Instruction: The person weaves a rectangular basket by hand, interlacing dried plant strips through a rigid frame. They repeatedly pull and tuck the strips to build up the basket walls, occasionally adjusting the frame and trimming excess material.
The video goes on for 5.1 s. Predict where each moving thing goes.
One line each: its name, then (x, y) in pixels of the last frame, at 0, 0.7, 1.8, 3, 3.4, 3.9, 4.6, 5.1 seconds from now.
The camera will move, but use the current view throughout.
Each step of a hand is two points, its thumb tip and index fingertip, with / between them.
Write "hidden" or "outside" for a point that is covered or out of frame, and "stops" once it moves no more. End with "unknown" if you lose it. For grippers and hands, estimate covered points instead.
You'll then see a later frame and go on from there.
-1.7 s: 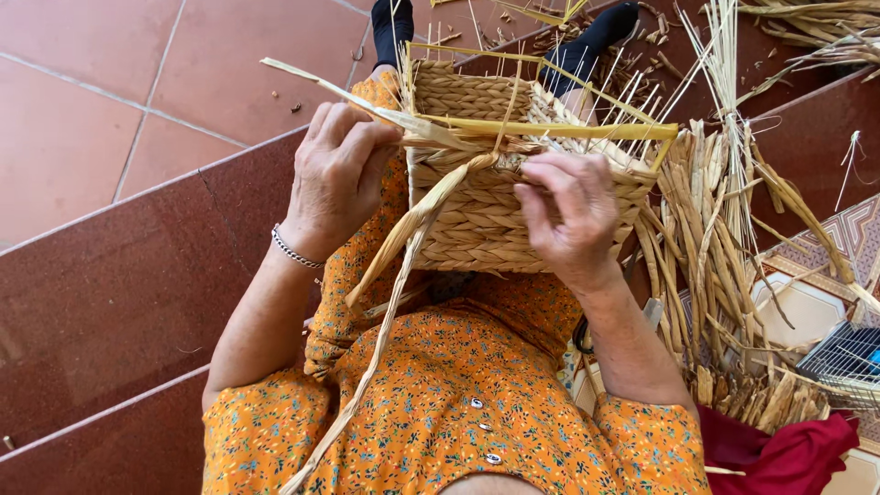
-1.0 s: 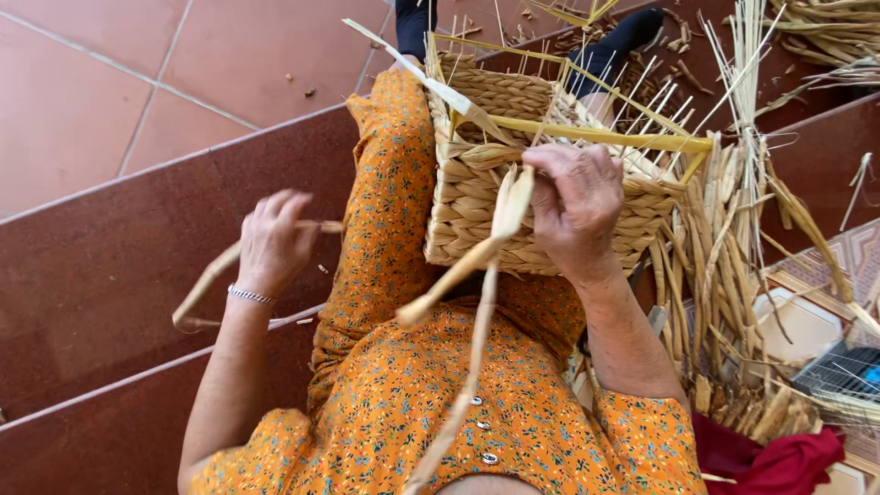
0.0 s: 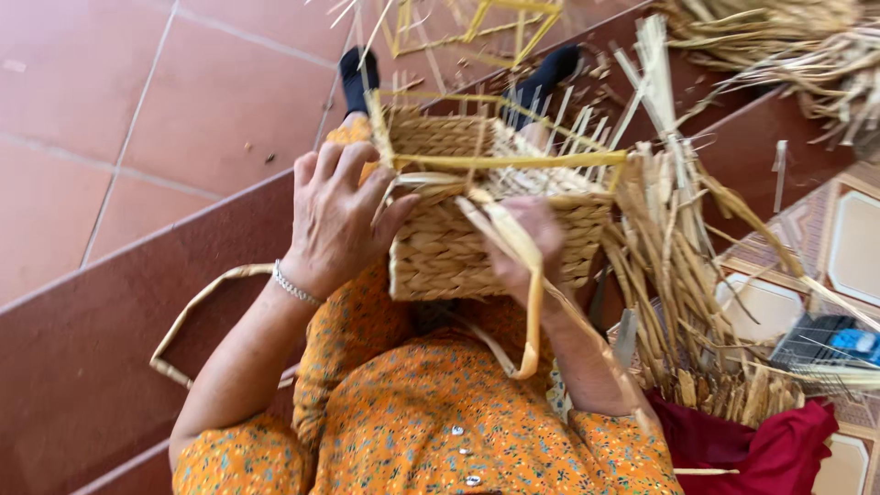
rectangular woven basket with yellow frame: (492, 206) (490, 233) (481, 243) (484, 212) stops
thick dried plant strip: (535, 275) (464, 257) (405, 271) (405, 271) (405, 271) (405, 271) (405, 271) (426, 272)
long thin dried plant strip: (598, 344) (577, 348) (612, 187) (455, 163) (384, 110) (432, 178) (379, 251) (353, 282)
left hand: (407, 202)/(393, 184) (462, 200)/(460, 144) (464, 210)/(485, 205) (454, 170)/(448, 163) (361, 43)/(338, 69) (390, 198)/(424, 142) (413, 196)/(431, 163) (429, 212)/(422, 195)
right hand: (478, 222)/(498, 205) (472, 223)/(483, 211) (471, 203)/(498, 204) (482, 195)/(488, 190) (467, 207)/(478, 192) (466, 214)/(481, 189) (456, 212)/(470, 188) (450, 204)/(459, 176)

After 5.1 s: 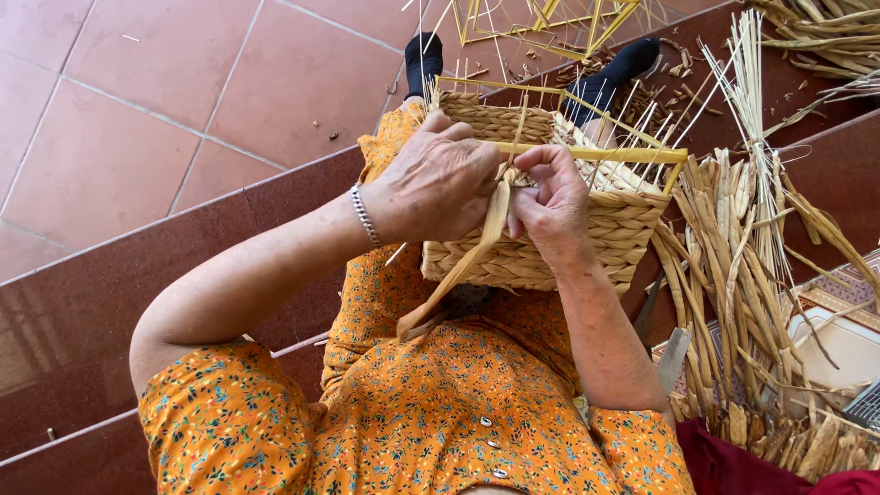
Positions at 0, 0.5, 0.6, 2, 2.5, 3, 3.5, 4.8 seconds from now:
rectangular woven basket with yellow frame: (543, 199) (536, 201) (532, 198) (527, 202) (586, 220) (593, 221) (586, 222) (486, 208)
thick dried plant strip: (470, 257) (454, 254) (454, 254) (441, 232) (310, 183) (434, 173) (408, 178) (340, 201)
long thin dried plant strip: (399, 252) (441, 189) (435, 190) (419, 304) (445, 272) (448, 268) (455, 242) (459, 150)
left hand: (486, 196)/(482, 178) (404, 215)/(399, 208) (410, 223)/(404, 215) (473, 213)/(485, 196) (447, 172)/(438, 151) (434, 183)/(424, 168) (461, 251)/(447, 191) (420, 222)/(429, 189)
right hand: (508, 193)/(522, 166) (511, 192)/(513, 170) (507, 190)/(509, 171) (478, 170)/(478, 164) (495, 173)/(500, 174) (498, 164)/(508, 171) (484, 178)/(484, 163) (446, 224)/(446, 215)

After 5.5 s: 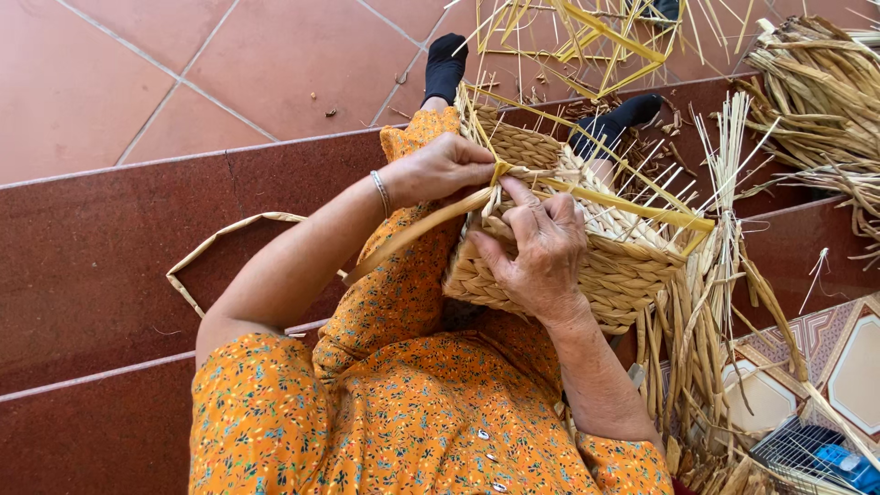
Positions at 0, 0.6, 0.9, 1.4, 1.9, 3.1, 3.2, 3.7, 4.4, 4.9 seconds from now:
rectangular woven basket with yellow frame: (564, 227) (574, 222) (586, 223) (679, 237) (661, 232) (581, 205) (581, 207) (569, 212) (565, 215) (509, 234)
thick dried plant strip: (413, 231) (413, 231) (413, 231) (413, 231) (499, 187) (467, 209) (438, 220) (469, 190) (478, 192) (430, 199)
long thin dried plant strip: (529, 176) (461, 144) (423, 141) (417, 149) (428, 120) (371, 191) (370, 190) (462, 174) (470, 175) (416, 155)
left hand: (493, 173)/(500, 178) (440, 128)/(435, 132) (388, 123)/(403, 133) (385, 122)/(363, 80) (511, 173)/(513, 157) (491, 186)/(479, 183) (485, 179)/(476, 175) (484, 188)/(471, 176) (482, 199)/(475, 182) (321, 176)/(313, 175)
right hand: (472, 235)/(504, 220) (524, 206)/(547, 191) (645, 243)/(652, 234) outside outside (547, 154)/(562, 166) (547, 151)/(563, 162) (525, 201)/(527, 154) (519, 202)/(520, 157) (521, 184)/(524, 169)

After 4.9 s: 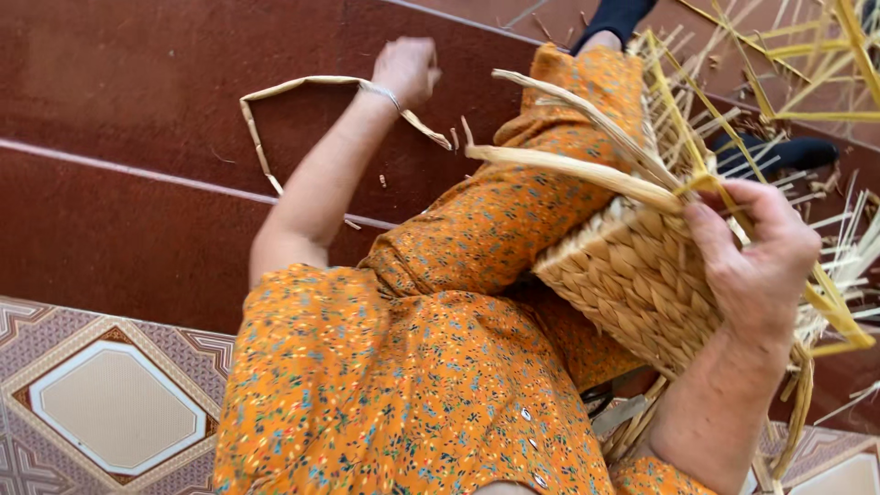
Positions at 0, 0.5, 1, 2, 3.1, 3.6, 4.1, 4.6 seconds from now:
rectangular woven basket with yellow frame: (667, 254) (652, 245) (737, 273) (766, 283) (764, 281) (727, 197) (735, 188) (732, 201)
bent dried plant strip: (303, 80) (280, 118) (301, 3) (588, 98) (734, 23) (869, 117) (772, 91) (716, 143)
thick dried plant strip: (571, 166) (540, 171) (523, 159) (630, 202) (618, 105) (610, 141) (577, 129) (592, 155)
long thin dried plant strip: (591, 113) (585, 104) (602, 116) hidden hidden (737, 203) (709, 209) (697, 252)
left hand: (444, 79)/(436, 74) (413, 96)/(415, 89) outside (657, 213)/(671, 197) (569, 156)/(581, 143) (535, 15)/outside (533, 60)/outside (701, 24)/(720, 26)
right hand: (694, 203)/(706, 190) (690, 205)/(708, 189) (692, 211)/(721, 177) (699, 203)/(715, 177) (779, 190)/(820, 187) (861, 267)/outside (781, 239)/(801, 234) (777, 255)/(790, 259)

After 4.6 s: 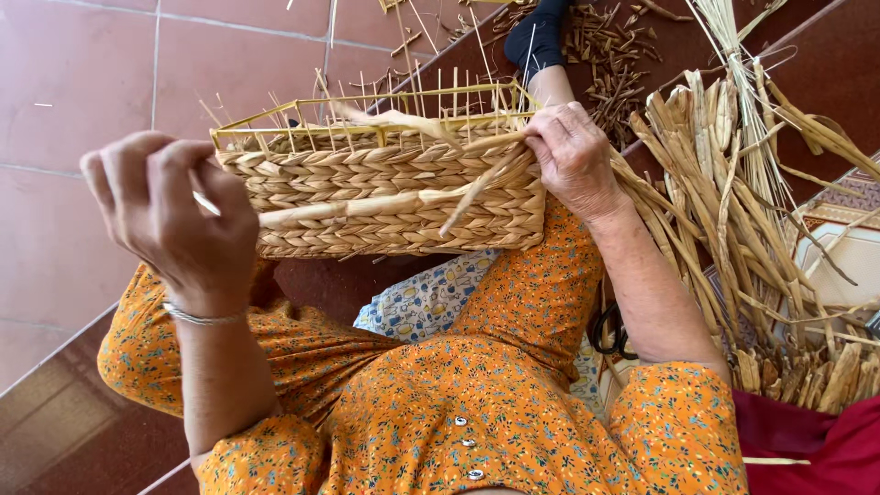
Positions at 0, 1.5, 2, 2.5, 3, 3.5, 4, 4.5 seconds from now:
bent dried plant strip: (410, 122) (476, 132) (401, 136) (378, 185) (356, 171) (341, 160) (341, 162) (338, 194)
thick dried plant strip: (364, 206) (337, 220) (327, 226) (376, 212) (354, 211) (328, 160) (356, 118) (352, 93)
long thin dried plant strip: (478, 186) (495, 210) (490, 206) (480, 196) (501, 171) hidden hidden hidden
left hand: (213, 168)/(219, 160) (484, 162)/(484, 130) (443, 182)/(448, 171) (312, 219)/(319, 202) (466, 196)/(472, 178) (451, 141)/(452, 128) (453, 162)/(461, 138) (489, 118)/(474, 119)
right hand: (520, 132)/(527, 126) (523, 135)/(519, 132) (533, 122)/(534, 131) (528, 113)/(540, 112) (516, 121)/(509, 116) (500, 149)/(504, 127) (505, 137)/(505, 123) (509, 146)/(504, 123)

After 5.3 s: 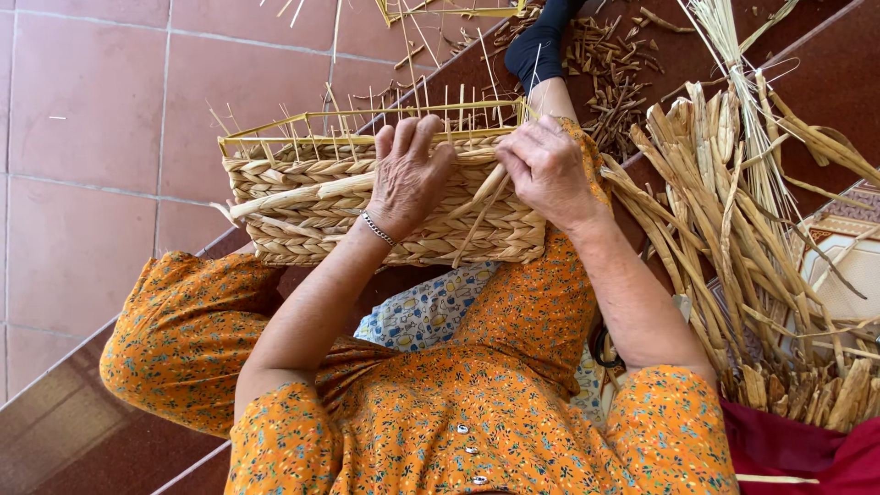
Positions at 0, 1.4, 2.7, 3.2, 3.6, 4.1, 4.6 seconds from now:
bent dried plant strip: (316, 234) (358, 87) (297, 230) (291, 139) (304, 83) (315, 132) (298, 182)
thick dried plant strip: (330, 190) (337, 195) (395, 235) hidden hidden hidden hidden
left hand: (452, 166)/(447, 150) (469, 138)/(465, 133) (386, 217)/(381, 176) (392, 167)/(400, 157) (419, 159)/(425, 140) (454, 169)/(443, 175) (393, 171)/(375, 157)
right hand: (499, 154)/(503, 149) (490, 142)/(490, 131) (466, 128)/(464, 128) (459, 155)/(459, 148) (461, 154)/(459, 143) (460, 148)/(453, 135) (450, 152)/(454, 151)

